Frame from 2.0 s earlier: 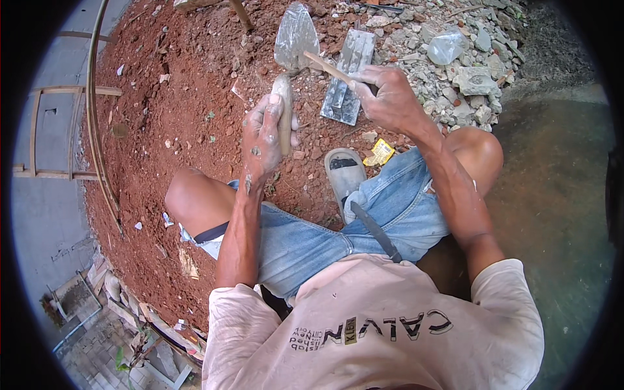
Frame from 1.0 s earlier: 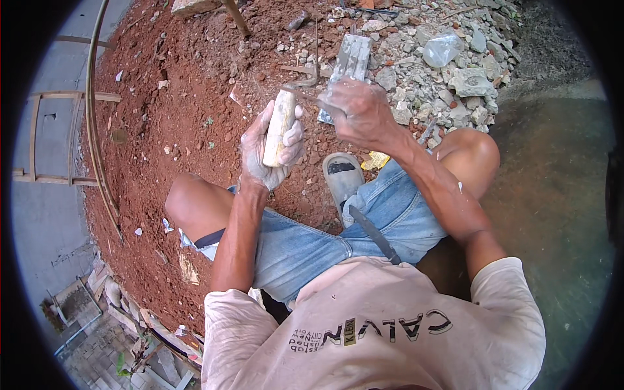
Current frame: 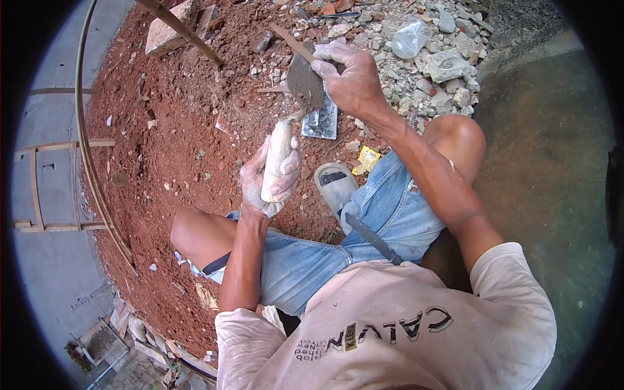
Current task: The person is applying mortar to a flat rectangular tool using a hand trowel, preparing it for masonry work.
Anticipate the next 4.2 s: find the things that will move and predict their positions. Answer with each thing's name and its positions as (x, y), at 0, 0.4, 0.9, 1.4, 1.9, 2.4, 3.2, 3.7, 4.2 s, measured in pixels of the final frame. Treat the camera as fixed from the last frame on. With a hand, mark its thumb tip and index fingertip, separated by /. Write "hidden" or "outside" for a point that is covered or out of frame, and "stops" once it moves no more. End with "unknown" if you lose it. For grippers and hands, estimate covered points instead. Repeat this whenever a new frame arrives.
pointed trowel with wooden handle: (295, 114) (286, 112) (289, 112) (286, 111) (268, 105) (292, 109) (259, 103) (270, 108) (260, 108)
light tan wooden stick: (296, 46) (286, 58) (291, 58) (289, 81) (308, 56) (325, 47) (319, 63) (326, 51) (315, 65)
left hand: (263, 134)/(293, 137) (258, 131)/(287, 133) (259, 132)/(290, 133) (259, 132)/(288, 131) (241, 129)/(270, 127) (257, 132)/(288, 131) (233, 132)/(261, 127) (238, 131)/(273, 129) (244, 128)/(265, 119)
right hand: (317, 59)/(313, 54) (312, 73)/(307, 66) (313, 74)/(308, 69) (308, 88)/(301, 85) (326, 80)/(319, 74) (328, 70)/(326, 66) (327, 85)/(325, 85) (339, 73)/(342, 77) (339, 77)/(329, 70)

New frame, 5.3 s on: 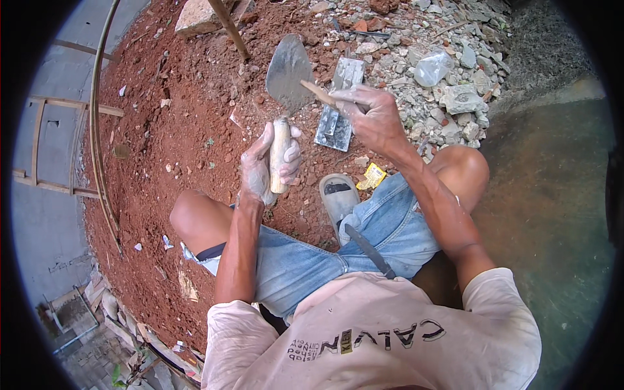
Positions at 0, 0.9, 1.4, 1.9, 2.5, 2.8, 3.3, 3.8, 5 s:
pointed trowel with wooden handle: (287, 109) (287, 110) (291, 112) (265, 111) (245, 112) (225, 117) (232, 130) (225, 129) (267, 113)
light tan wooden stick: (321, 95) (317, 103) (313, 110) (318, 119) hidden hidden hidden hidden hidden
flat brown wood strip: (298, 95) (298, 95) (298, 95) (298, 95) (298, 95) (298, 95) (298, 95) (293, 98) (326, 174)
left hand: (264, 120)/(296, 129) (264, 119)/(298, 129) (268, 119)/(301, 131) (250, 118)/(278, 121) (231, 121)/(254, 121) (215, 124)/(238, 119) (218, 122)/(239, 120) (215, 126)/(237, 124) (286, 127)/(277, 128)
right hand: (343, 101)/(331, 91) (340, 105)/(326, 97) (338, 109)/(324, 104) (343, 121)/(336, 115) (362, 126)/(356, 119) (338, 164)/(334, 160) (348, 132)/(350, 128) (324, 115)/(325, 109) (299, 138)/(292, 134)

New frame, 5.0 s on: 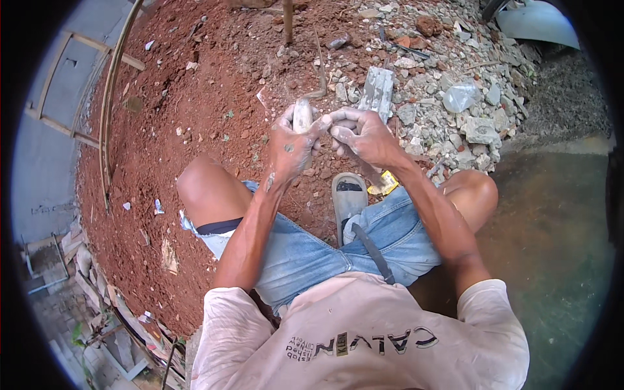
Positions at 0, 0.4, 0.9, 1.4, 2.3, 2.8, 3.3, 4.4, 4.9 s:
pointed trowel with wooden handle: (312, 96) (316, 89) (328, 99) (331, 102) (336, 105) (338, 111) stops
flat brown wood strip: (364, 166) (365, 88) (365, 98) (369, 93) (376, 83) (380, 76) (401, 62) (399, 67) (374, 77)
left hand: (328, 113)/(316, 112) (299, 100)/(321, 104) (316, 106)/(333, 111) (319, 107)/(336, 113) (323, 110)/(340, 118) (326, 114)/(342, 124) stops
right hand: (335, 127)/(328, 122) (375, 96)/(367, 85) (380, 98)/(367, 87) (380, 97)/(368, 87) (389, 90)/(378, 81) (394, 82)/(387, 71) (402, 71)/(397, 60) (408, 76)/(401, 60) (394, 88)/(384, 76)

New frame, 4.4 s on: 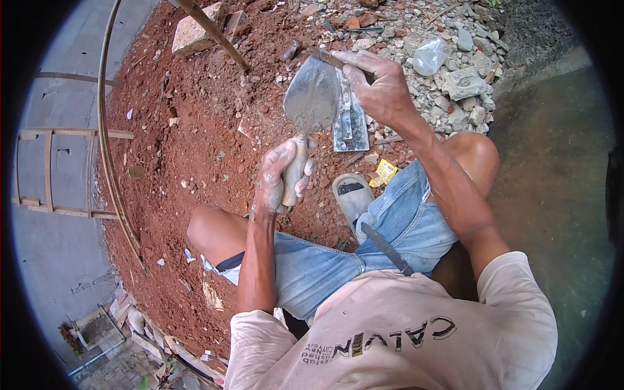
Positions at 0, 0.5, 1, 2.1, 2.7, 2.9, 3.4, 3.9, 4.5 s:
pointed trowel with wooden handle: (304, 132) (300, 130) (295, 127) (283, 123) (299, 126) (299, 127) (302, 130) (306, 134) (290, 124)
flat brown wood strip: (334, 61) (313, 84) (305, 109) (306, 109) (309, 92) (309, 102) (308, 110) (310, 118) (311, 117)
left hand: (289, 138)/(313, 142) (287, 137)/(310, 140) (281, 135)/(305, 136) (271, 132)/(294, 133) (287, 136)/(308, 139) (286, 136)/(306, 138) (289, 137)/(310, 140) (292, 140)/(310, 145) (275, 132)/(303, 136)
right hand: (348, 65)/(334, 53) (339, 84)/(323, 78) (330, 105)/(314, 103) (325, 111)/(315, 103) (334, 94)/(319, 87) (331, 102)/(315, 100) (330, 104)/(315, 104) (331, 110)/(314, 110) (327, 115)/(319, 111)

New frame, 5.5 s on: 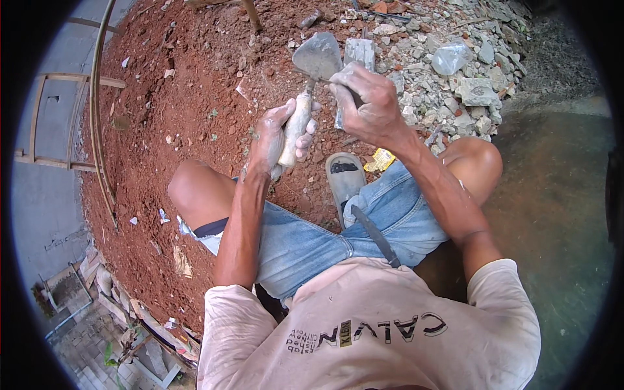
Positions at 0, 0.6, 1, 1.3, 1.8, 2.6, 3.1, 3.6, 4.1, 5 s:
pointed trowel with wooden handle: (309, 90) (310, 90) (310, 88) (313, 92) (303, 86) (284, 79) (287, 78) (302, 70) (263, 69) (249, 75)
rectangular metal plastering float: (358, 60) (358, 60) (358, 60) (358, 60) (358, 60) (358, 60) (358, 60) (358, 60) (358, 60) (282, 68)
flat brown wood strip: (325, 83) (324, 89) (318, 76) (317, 91) (345, 52) (343, 84) (381, 46) (345, 69) (384, 74) (375, 76)
left hand: (292, 95)/(318, 103) (300, 98)/(311, 110) (292, 95)/(320, 103) (294, 98)/(325, 104) (286, 95)/(318, 101) (270, 88)/(297, 93) (280, 87)/(286, 95) (303, 91)/(286, 82) (271, 81)/(267, 80) (240, 87)/(264, 85)
right hand: (337, 87)/(332, 83) (336, 91)/(333, 90) (335, 90)/(331, 86) (334, 94)/(327, 89) (354, 69)/(351, 66) (343, 88)/(338, 83) (386, 57)/(382, 51) (351, 79)/(350, 73) (377, 69)/(387, 67) (313, 113)/(325, 105)

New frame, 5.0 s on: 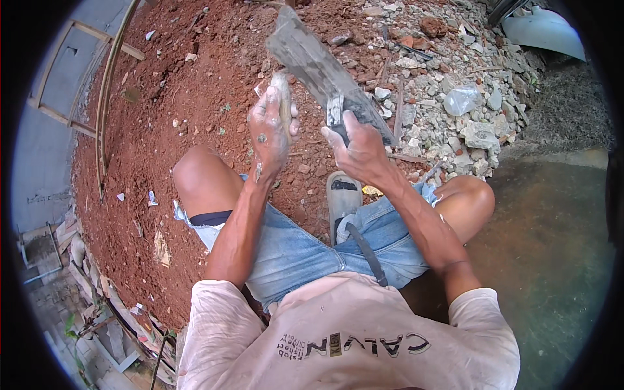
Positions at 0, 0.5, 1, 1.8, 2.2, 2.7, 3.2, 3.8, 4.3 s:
pointed trowel with wooden handle: (282, 76) (279, 76) (285, 73) (278, 76) (281, 75) (290, 74) (299, 73) (293, 74) (293, 75)
rectangular metal plastering float: (330, 78) (333, 83) (342, 75) (330, 88) (330, 88) (338, 86) (354, 75) (363, 62) (346, 78)
left hand: (272, 85)/(292, 90) (267, 85)/(292, 90) (262, 82)/(290, 85) (265, 83)/(287, 86) (268, 83)/(291, 86) (263, 80)/(297, 84) (271, 80)/(303, 85) (271, 84)/(298, 85) (274, 85)/(302, 80)
right hand: (334, 127)/(345, 122) (334, 127)/(346, 121) (333, 127)/(345, 121) (336, 122)/(342, 110) (335, 123)/(342, 110) (351, 115)/(354, 129) (353, 105)/(351, 110) (348, 111)/(352, 107) (343, 117)/(356, 114)

